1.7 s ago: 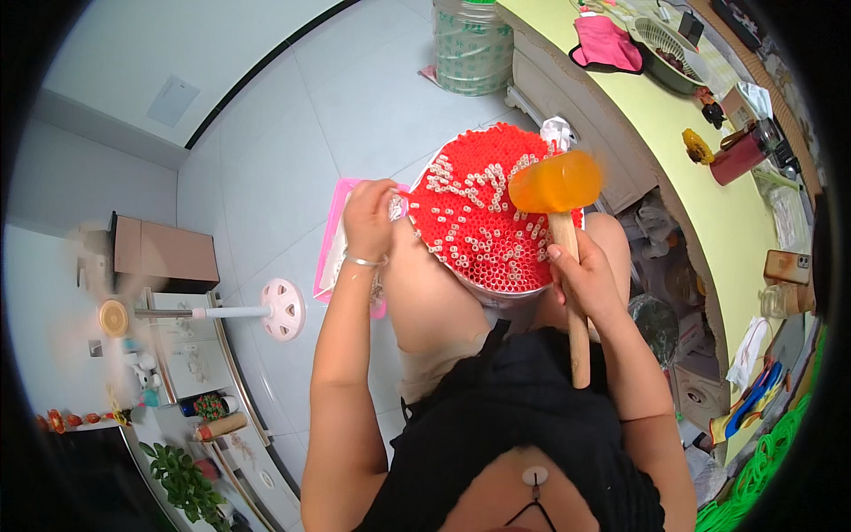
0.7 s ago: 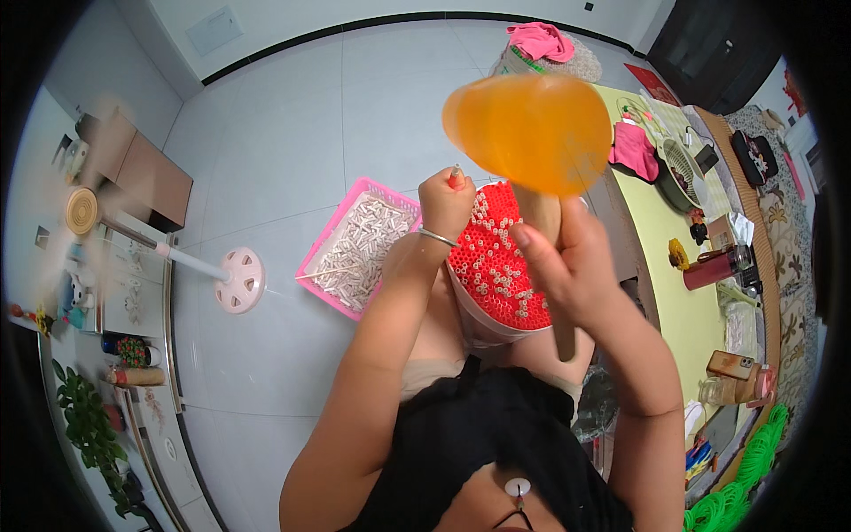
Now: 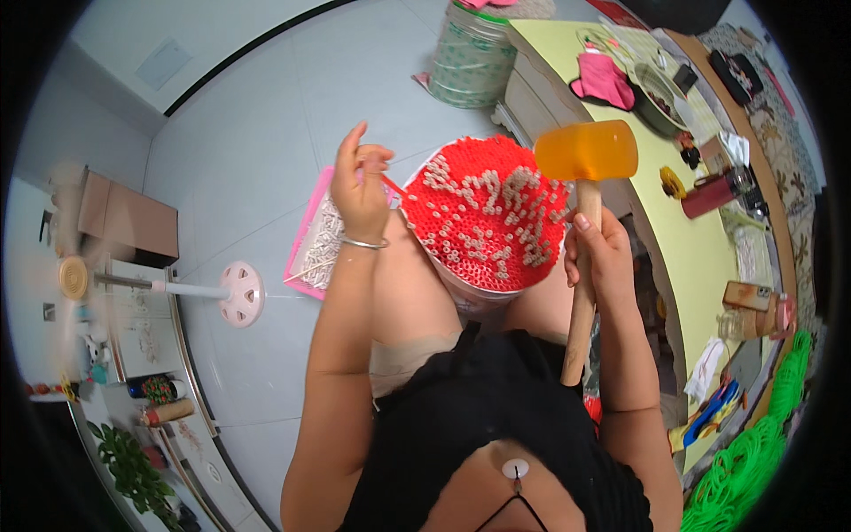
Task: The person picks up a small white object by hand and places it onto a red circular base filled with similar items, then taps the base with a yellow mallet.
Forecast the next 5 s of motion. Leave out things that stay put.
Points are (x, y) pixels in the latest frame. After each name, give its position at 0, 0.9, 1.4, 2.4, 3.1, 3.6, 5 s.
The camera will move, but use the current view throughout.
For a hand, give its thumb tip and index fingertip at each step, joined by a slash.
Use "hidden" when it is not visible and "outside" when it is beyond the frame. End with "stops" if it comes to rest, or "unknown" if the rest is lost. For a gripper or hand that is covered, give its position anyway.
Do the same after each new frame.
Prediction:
yellow mallet with wooden handle: (588, 177) (609, 235) (611, 240) (610, 240) (602, 237) (598, 240) (491, 279)
bunch of small white tubes: hidden hidden hidden (314, 247) (424, 266) (463, 273) (416, 255)
left hand: (382, 148)/(376, 132) (334, 227)/(332, 228) (357, 244)/(351, 240) (308, 237)/(312, 235) (427, 261)/(436, 256) (455, 267)/(466, 266) (424, 253)/(431, 251)
right hand: (578, 213)/(571, 221) (597, 261)/(588, 266) (596, 267)/(591, 273) (595, 266)/(590, 272) (590, 264)/(580, 268) (584, 269)/(578, 275) (506, 319)/(521, 305)

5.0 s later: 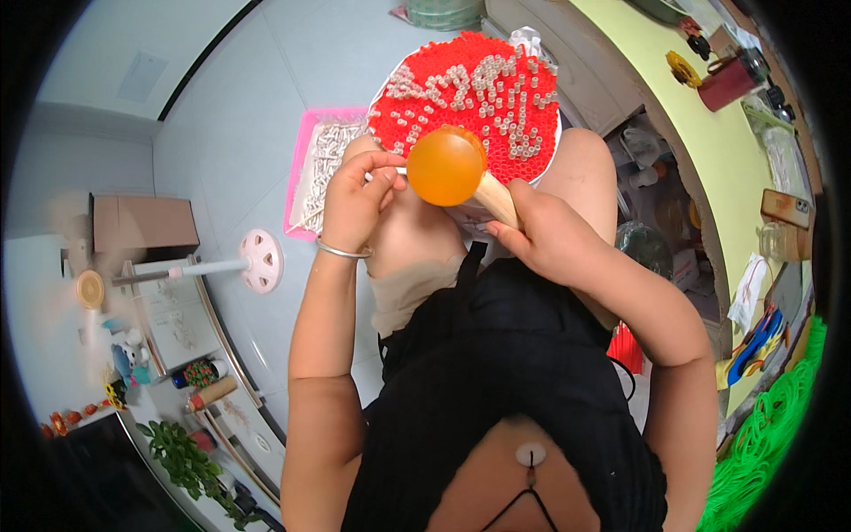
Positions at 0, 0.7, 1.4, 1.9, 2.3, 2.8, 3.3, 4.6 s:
yellow mallet with wooden handle: (468, 181) (526, 155) (541, 135) (547, 148) (511, 159) (519, 140) (533, 150) (469, 182)
bunch of small white tubes: (387, 173) (396, 178) (406, 183) (400, 182) (395, 181) (368, 183) (426, 175) hidden
left hand: (395, 169)/(402, 165) (442, 175)/(442, 173) (400, 181)/(408, 178) (442, 182)/(446, 176) (422, 173)/(427, 164) (371, 191)/(383, 179) (421, 176)/(422, 165) (356, 206)/(353, 203)
right hand: (493, 226)/(513, 209) (525, 219)/(530, 212) (534, 200)/(534, 191) (541, 208)/(544, 204) (514, 229)/(519, 212) (511, 210)/(521, 201) (528, 214)/(530, 202) (489, 226)/(498, 196)

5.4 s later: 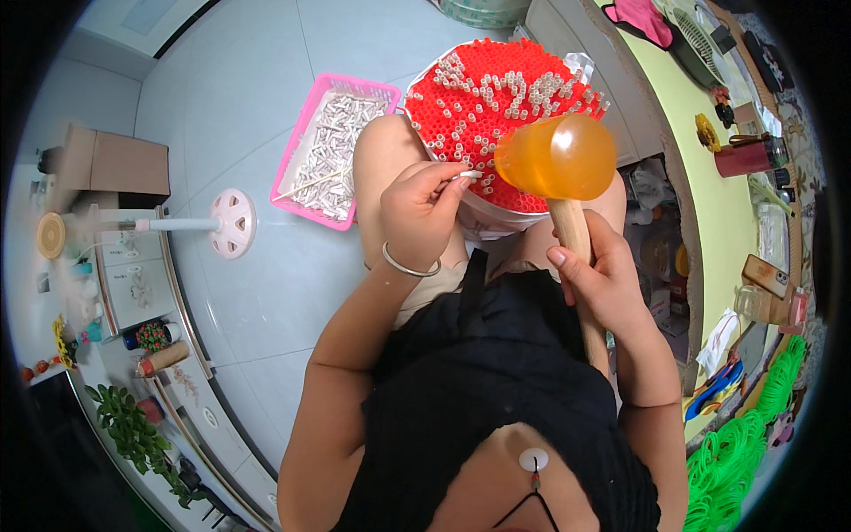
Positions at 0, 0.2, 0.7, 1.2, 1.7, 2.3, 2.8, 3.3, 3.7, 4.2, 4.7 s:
yellow mallet with wooden handle: (561, 186) (549, 192) (542, 154) (571, 181) (558, 186) (552, 186) (543, 185) (544, 177) (540, 180) (569, 181) (578, 186)
bunch of small white tubes: (468, 174) (470, 174) (455, 169) (460, 183) hidden hidden hidden hidden (462, 176) (449, 185) hidden
left hand: (464, 181)/(466, 172) (462, 185)/(460, 178) (447, 178)/(444, 170) (456, 185)/(453, 183) (464, 178)/(461, 179) (465, 176)/(462, 174) (467, 178)/(461, 179) (466, 178)/(463, 177) (456, 180)/(457, 171) (442, 186)/(445, 179) (460, 178)/(461, 175)
right hand: (550, 250)/(554, 232) (541, 257)/(545, 231) (537, 222)/(552, 208) (559, 245)/(559, 225) (549, 250)/(550, 229) (545, 250)/(545, 229) (538, 250)/(539, 231) (535, 244)/(539, 229) (535, 254)/(541, 234) (553, 247)/(550, 218) (564, 248)/(560, 220)

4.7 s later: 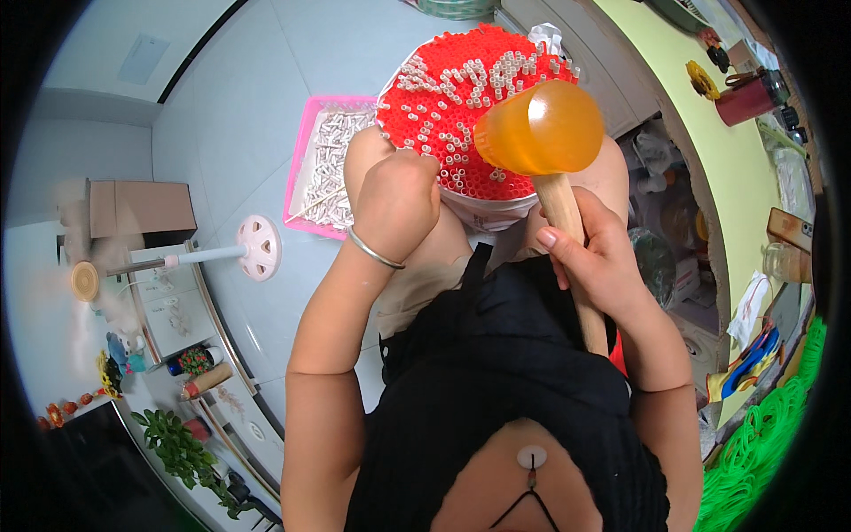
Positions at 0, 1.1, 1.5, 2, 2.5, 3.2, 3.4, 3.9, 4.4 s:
yellow mallet with wooden handle: (547, 164) (474, 195) (554, 143) (549, 160) (519, 173) (483, 175) (534, 152) (546, 158) (540, 164)
left hand: (433, 177)/(435, 174) (355, 203)/(355, 198) (320, 187)/(322, 184) (437, 182)/(443, 179) (433, 182)/(436, 168) (350, 204)/(352, 206) (355, 208)/(354, 208) (332, 178)/(330, 172) (420, 170)/(421, 164)
right hand: (538, 231)/(537, 202) (492, 246)/(509, 216) (547, 209)/(550, 199) (544, 224)/(543, 206) (524, 242)/(525, 212) (492, 235)/(511, 217) (521, 220)/(530, 206) (539, 218)/(541, 204) (535, 223)/(535, 203)

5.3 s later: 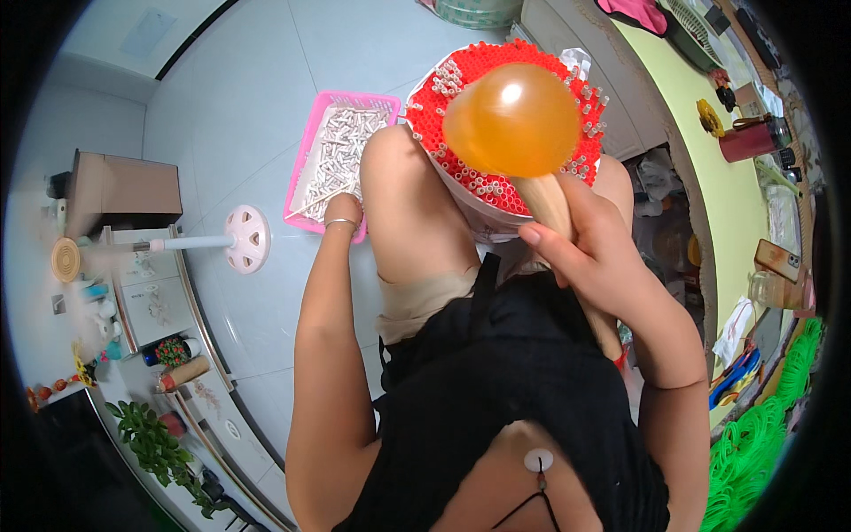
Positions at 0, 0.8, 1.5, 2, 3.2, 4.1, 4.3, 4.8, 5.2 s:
yellow mallet with wooden handle: (528, 162) (563, 184) (564, 184) (561, 190) (553, 185) (555, 186) (561, 183) (567, 179) (572, 177)
left hand: (357, 208)/(357, 208) (459, 181)/(456, 151) (452, 175)/(445, 154) (459, 177)/(456, 156) (468, 180)/(473, 173) (472, 176)/(484, 150) (478, 178)/(490, 143) (486, 173)/(490, 144) (467, 177)/(480, 165)
right hand: (521, 232)/(539, 211) (558, 244)/(555, 225) (556, 248)/(553, 222) (556, 249)/(554, 230) (548, 249)/(547, 231) (551, 248)/(549, 231) (554, 244)/(551, 226) (561, 237)/(558, 227) (566, 236)/(563, 228)

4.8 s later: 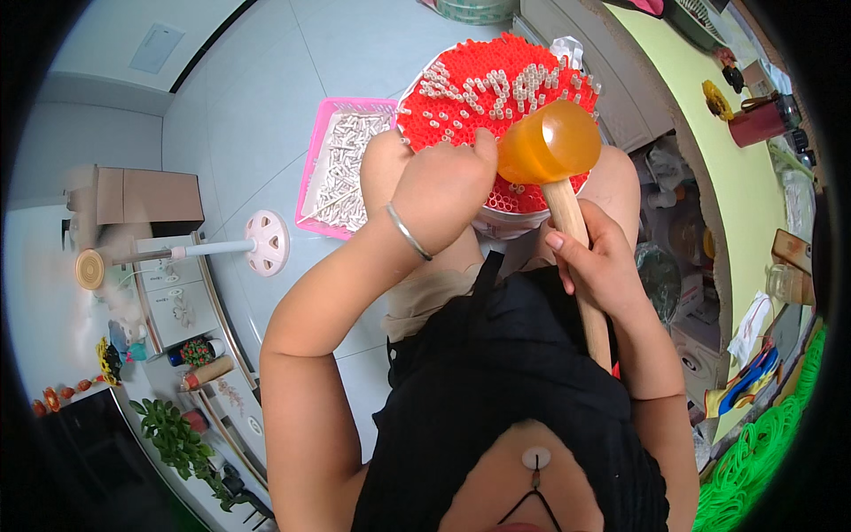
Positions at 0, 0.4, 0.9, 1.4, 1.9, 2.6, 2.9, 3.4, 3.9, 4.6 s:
yellow mallet with wooden handle: (553, 173) (558, 171) (557, 175) (557, 175) (557, 175) (543, 178) (529, 199) (540, 145) (543, 163) (520, 189)
bunch of small white tubes: hidden hidden hidden hidden hidden hidden hidden hidden (375, 184) (447, 179)
left hand: (471, 172)/(474, 143) (452, 178)/(464, 165) (443, 181)/(448, 173) (447, 184)/(445, 177) (445, 182)/(447, 177) (450, 181)/(451, 167) (387, 179)/(380, 166) (365, 209)/(365, 208) (374, 189)/(368, 188) (443, 186)/(439, 185)
right hand: (548, 234)/(548, 223) (553, 232)/(553, 224) (552, 236)/(550, 226) (551, 237)/(551, 225) (552, 236)/(547, 215) (537, 246)/(536, 224) (510, 261)/(523, 226) (534, 212)/(542, 199) (537, 228)/(542, 211) (498, 241)/(516, 210)

